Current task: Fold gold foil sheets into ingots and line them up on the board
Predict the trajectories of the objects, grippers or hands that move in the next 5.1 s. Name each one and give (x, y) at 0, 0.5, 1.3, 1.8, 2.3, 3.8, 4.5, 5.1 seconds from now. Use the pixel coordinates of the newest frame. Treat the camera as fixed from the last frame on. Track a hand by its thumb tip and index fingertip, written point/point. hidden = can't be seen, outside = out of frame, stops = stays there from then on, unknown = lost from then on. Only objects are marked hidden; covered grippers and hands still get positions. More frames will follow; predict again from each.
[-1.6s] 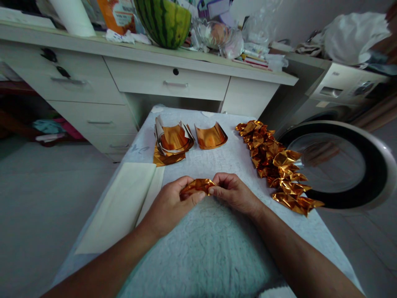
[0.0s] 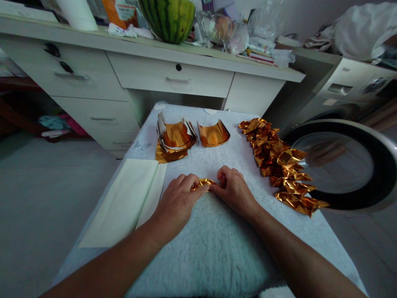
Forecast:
left hand: (195, 193)/(209, 187) (197, 197)/(205, 193) (193, 202)/(203, 195) (191, 189)/(193, 193) (194, 190)/(191, 191) (188, 189)/(191, 188) (191, 190)/(195, 191) (186, 190)/(196, 190)
right hand: (210, 185)/(219, 182) (216, 183)/(216, 187) (212, 186)/(207, 190) (206, 187)/(207, 189) (203, 187)/(207, 189) (208, 183)/(205, 188) (197, 189)/(206, 186) (192, 191)/(205, 185)

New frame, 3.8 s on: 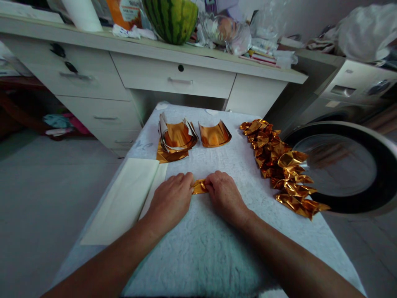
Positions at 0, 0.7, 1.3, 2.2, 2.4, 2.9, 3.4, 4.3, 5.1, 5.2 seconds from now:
left hand: (188, 189)/(191, 189) (191, 190)/(195, 192) (186, 190)/(196, 190) (190, 194)/(190, 188) (192, 191)/(190, 191) (188, 192)/(190, 191) (193, 192)/(199, 192) (191, 203)/(203, 192) (199, 199)/(211, 190) (198, 199)/(210, 189)
right hand: (208, 184)/(206, 188) (197, 189)/(206, 187) (193, 192)/(206, 186) (202, 187)/(206, 187) (199, 188)/(206, 187) (202, 188)/(206, 187) (201, 189)/(208, 186) (215, 186)/(216, 186) (213, 183)/(216, 185) (213, 182)/(216, 185)

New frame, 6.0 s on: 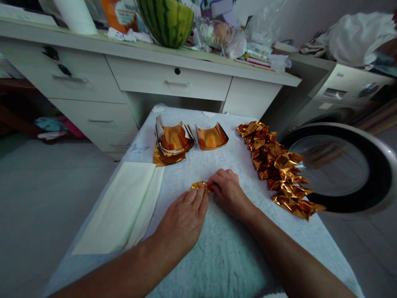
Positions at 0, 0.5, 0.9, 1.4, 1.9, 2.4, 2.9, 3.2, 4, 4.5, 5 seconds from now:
left hand: (196, 207)/(206, 192) (190, 211)/(199, 195) (188, 212)/(198, 196) (187, 207)/(198, 197) (195, 198)/(200, 194) (193, 191)/(197, 188) (194, 192)/(199, 190) (192, 189)/(197, 186) (188, 186)/(195, 182) (188, 183)/(194, 184) (187, 185)/(195, 180)
right hand: (214, 185)/(208, 188) (205, 191)/(208, 188) (212, 187)/(211, 184) (222, 185)/(219, 180) (210, 193)/(207, 189) (210, 187)/(208, 189) (210, 185)/(210, 187) (214, 186)/(210, 185) (213, 186)/(209, 187) (212, 191)/(207, 191) (212, 187)/(208, 190)

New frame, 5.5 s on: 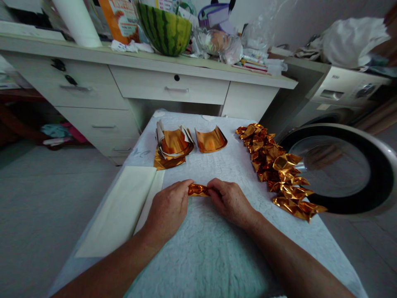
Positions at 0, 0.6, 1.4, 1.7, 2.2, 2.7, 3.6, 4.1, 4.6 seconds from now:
gold foil ingot: (198, 190) (200, 190) (201, 191) (199, 192) (200, 191) (201, 188) (206, 191) (207, 190) (207, 195)
left hand: (185, 189)/(194, 182) (191, 187)/(196, 185) (192, 190)/(199, 187) (191, 189)/(197, 186) (193, 192)/(199, 184) (190, 187)/(196, 183) (193, 187)/(197, 183) (197, 193)/(197, 189) (199, 196)/(196, 196)
right hand: (211, 192)/(207, 195) (211, 188)/(209, 192) (211, 188)/(208, 191) (208, 191)/(204, 190) (210, 189)/(206, 192) (213, 190)/(208, 178) (220, 189)/(218, 189) (224, 187)/(220, 185) (222, 191)/(219, 189)

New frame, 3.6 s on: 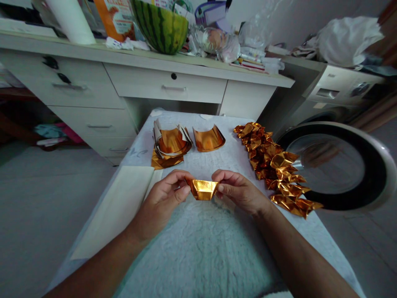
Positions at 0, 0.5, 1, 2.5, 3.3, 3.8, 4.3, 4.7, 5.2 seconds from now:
gold foil ingot: (203, 190) (205, 189) (205, 193) (203, 192) (207, 183) (207, 187) (208, 184) (247, 152) (275, 139)
left hand: (191, 186)/(194, 182) (194, 191)/(195, 188) (197, 194)/(194, 195) (194, 186)/(193, 187) (193, 196)/(201, 199) (196, 196)/(202, 199) (190, 192)/(201, 183) (193, 195)/(202, 182) (194, 198)/(204, 188)
right hand: (218, 188)/(216, 187) (221, 186)/(218, 184) (220, 190)/(217, 188) (215, 192)/(217, 187) (218, 177)/(217, 175) (215, 178)/(215, 182) (219, 175)/(218, 178) (264, 153)/(265, 152) (288, 138)/(289, 135)

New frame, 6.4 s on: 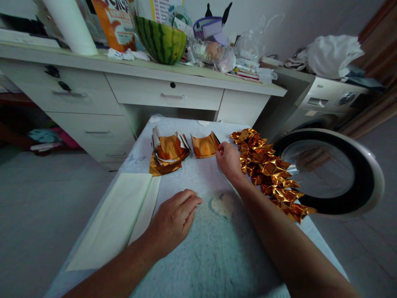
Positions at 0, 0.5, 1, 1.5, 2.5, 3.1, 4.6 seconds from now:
gold foil sheet: (205, 147) (205, 147) (205, 147) (205, 147) (207, 145) (208, 147) (201, 174)
left hand: (193, 207)/(203, 205) (195, 208)/(203, 208) (196, 209)/(202, 210) (195, 209)/(202, 211) (196, 209)/(202, 211) (195, 209)/(201, 212) (184, 185)/(173, 169)
right hand: (220, 152)/(217, 151) (224, 155)/(222, 153) (224, 155)/(224, 149) (230, 151)/(230, 144) (219, 148)/(220, 154) (223, 152)/(222, 155) (230, 172)/(230, 171)

